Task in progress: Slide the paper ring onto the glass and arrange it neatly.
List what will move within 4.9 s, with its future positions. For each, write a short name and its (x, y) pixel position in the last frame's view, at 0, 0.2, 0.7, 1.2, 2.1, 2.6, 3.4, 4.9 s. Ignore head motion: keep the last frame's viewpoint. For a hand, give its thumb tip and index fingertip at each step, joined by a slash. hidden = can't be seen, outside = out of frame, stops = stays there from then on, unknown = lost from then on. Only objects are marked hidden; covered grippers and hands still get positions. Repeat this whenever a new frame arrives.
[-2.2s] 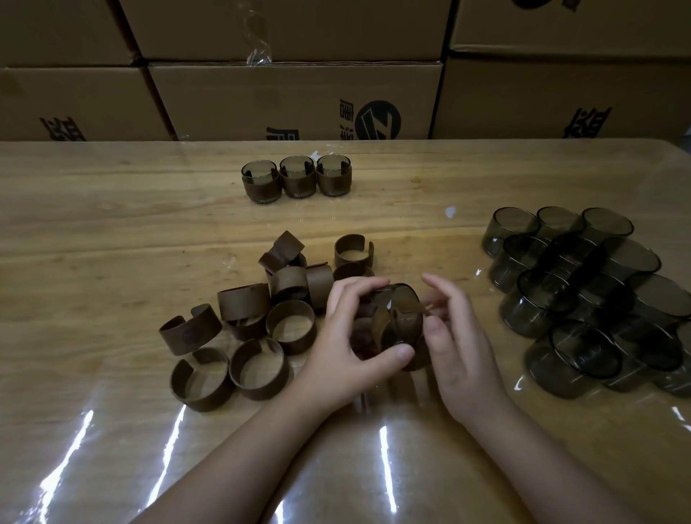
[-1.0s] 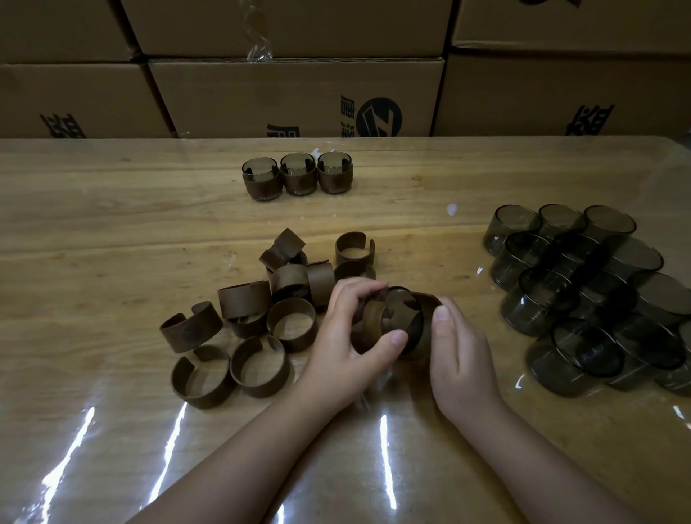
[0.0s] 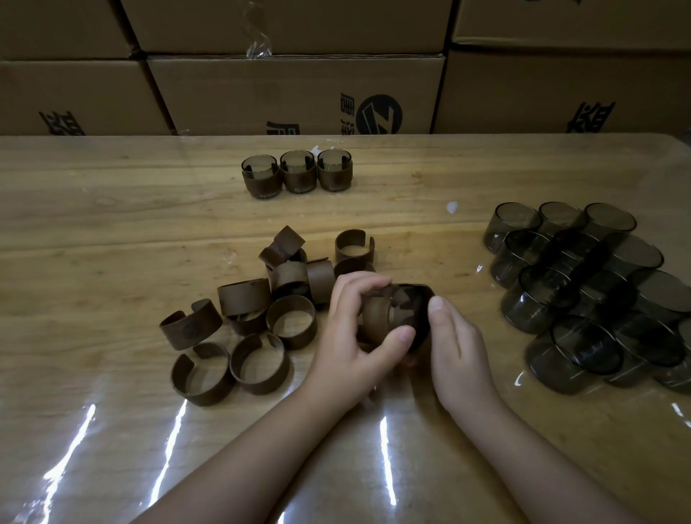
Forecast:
smoky glass cup: (391, 318) (392, 308) (392, 315) (393, 312) (388, 303) (425, 328) (393, 295) (399, 288)
brown paper ring: (395, 318) (396, 310) (392, 324) (393, 322) (388, 314) (436, 325) (393, 294) (399, 286)
left hand: (412, 325)/(392, 280) (379, 297)/(385, 278) (379, 286)/(395, 274) (374, 288)/(394, 270) (362, 279)/(383, 259) (436, 358)/(405, 273) (387, 316)/(373, 255) (384, 309)/(376, 264)
right hand: (434, 299)/(410, 325) (429, 299)/(410, 321) (420, 293)/(383, 284) (422, 298)/(394, 278) (415, 298)/(398, 272) (442, 287)/(443, 277) (413, 307)/(411, 260) (420, 297)/(422, 260)

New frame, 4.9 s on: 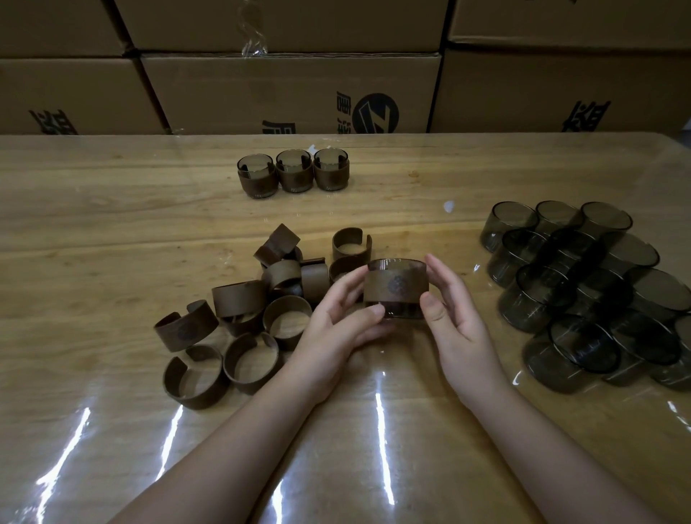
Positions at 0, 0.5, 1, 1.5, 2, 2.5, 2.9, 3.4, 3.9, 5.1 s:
smoky glass cup: (396, 288) (390, 294) (391, 292) (392, 292) (390, 292) (394, 289) (394, 292) (391, 289) (387, 181) (369, 163)
brown paper ring: (396, 286) (390, 293) (391, 291) (392, 290) (390, 290) (394, 297) (394, 301) (392, 291) (388, 182) (370, 170)
left hand: (381, 309)/(373, 264) (377, 316)/(374, 257) (385, 308)/(375, 255) (383, 308)/(377, 259) (378, 302)/(361, 255) (394, 313)/(379, 259) (387, 312)/(372, 265) (379, 295)/(372, 268) (368, 293)/(377, 285) (378, 307)/(387, 289)
right hand: (417, 297)/(419, 259) (402, 314)/(415, 260) (403, 310)/(409, 264) (404, 311)/(409, 268) (399, 311)/(412, 267) (391, 322)/(405, 267) (407, 309)/(416, 258) (405, 306)/(411, 258) (387, 187)/(405, 163) (362, 174)/(388, 151)

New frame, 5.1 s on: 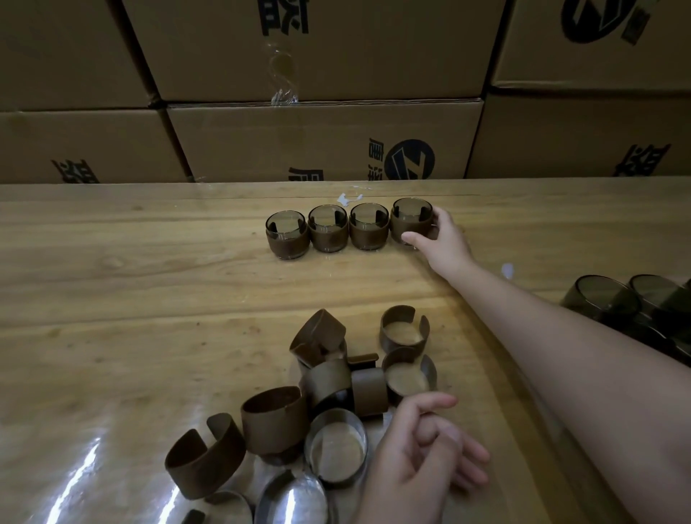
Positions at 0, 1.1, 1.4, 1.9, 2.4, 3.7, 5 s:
smoky glass cup: outside outside outside outside outside (465, 438) (477, 456)
left hand: (460, 442)/(464, 405) (459, 437)/(465, 412) (448, 424)/(469, 427) (452, 430)/(477, 434) (446, 428)/(472, 435) (424, 407)/(479, 409) (483, 474)/(449, 389)
right hand: (404, 232)/(431, 204) (402, 237)/(432, 207) (429, 246)/(447, 228) (498, 384)/(492, 346) outside/(666, 452) (463, 472)/(479, 382) (494, 474)/(493, 382)

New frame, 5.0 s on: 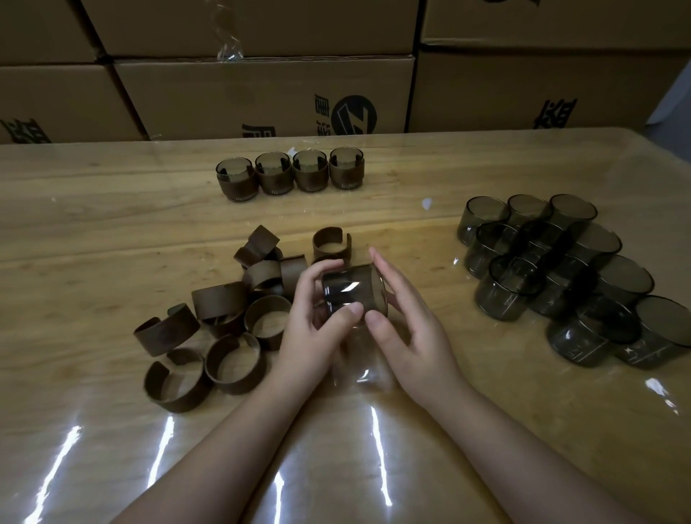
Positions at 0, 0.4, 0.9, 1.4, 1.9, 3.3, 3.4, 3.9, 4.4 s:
smoky glass cup: (354, 292) (334, 282) (342, 293) (323, 283) (334, 269) (389, 276) (380, 283) (372, 292) (369, 295)
left hand: (361, 307)/(345, 262) (328, 282)/(323, 251) (336, 283)/(334, 263) (297, 267)/(320, 270) (342, 283)/(300, 258) (366, 301)/(354, 254) (366, 301)/(354, 254) (382, 308)/(356, 255) (365, 304)/(356, 255)
right hand: (369, 307)/(375, 254) (362, 309)/(352, 274) (378, 301)/(357, 294) (362, 312)/(344, 287) (387, 300)/(373, 276) (391, 281)/(398, 260) (392, 295)/(391, 268) (372, 301)/(381, 275) (378, 298)/(377, 277)

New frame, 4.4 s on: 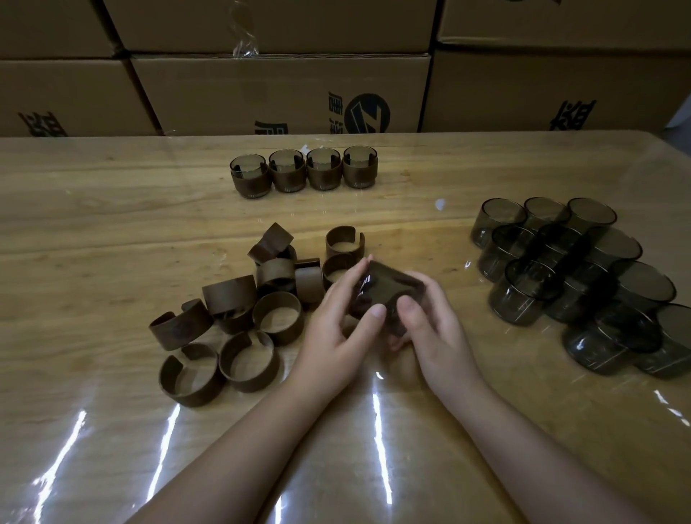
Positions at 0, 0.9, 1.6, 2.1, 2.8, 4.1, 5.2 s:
smoky glass cup: (387, 296) (377, 328) (387, 334) (386, 321) (373, 287) (363, 291) (380, 298)
brown paper ring: (341, 270) (341, 270) (341, 270) (341, 270) (341, 270) (401, 277) (395, 297)
left hand: (381, 304)/(371, 255) (370, 307)/(377, 283) (404, 336)/(389, 284) (377, 300)/(385, 285) (371, 294)/(363, 269) (393, 323)/(376, 249) (384, 310)/(384, 264)
right hand: (394, 299)/(392, 278) (370, 341)/(381, 288) (411, 301)/(372, 305) (388, 320)/(388, 271) (398, 295)/(396, 255) (426, 303)/(418, 297) (427, 297)/(417, 264)

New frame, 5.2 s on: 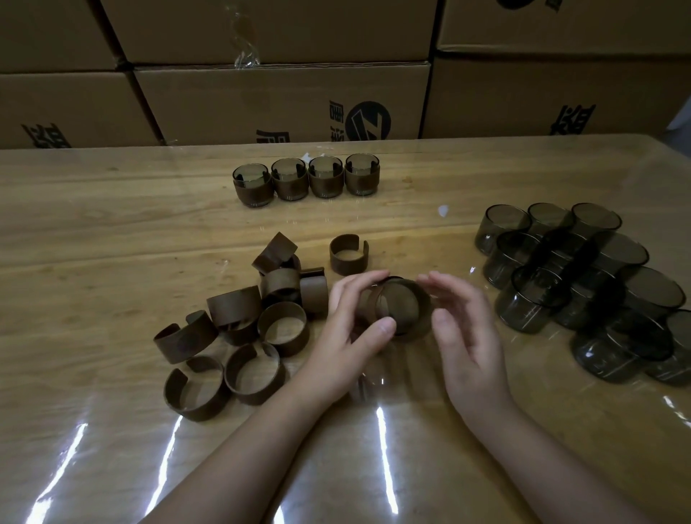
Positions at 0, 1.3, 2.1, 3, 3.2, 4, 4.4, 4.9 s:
smoky glass cup: (387, 308) (390, 320) (397, 318) (397, 305) (399, 303) (401, 303) (402, 306) (397, 312)
brown paper ring: (403, 308) (401, 323) (402, 318) (400, 304) (401, 304) (400, 306) (402, 315) (401, 308)
left hand: (391, 321)/(390, 273) (404, 340)/(395, 276) (407, 331)/(397, 283) (386, 305)/(387, 282) (388, 304)/(390, 281) (379, 297)/(397, 279) (393, 308)/(395, 289) (403, 349)/(394, 269)
right hand: (434, 307)/(424, 274) (426, 303)/(400, 282) (439, 296)/(414, 319) (416, 302)/(405, 272) (421, 298)/(399, 274) (435, 299)/(389, 271) (438, 293)/(395, 274) (403, 318)/(414, 265)

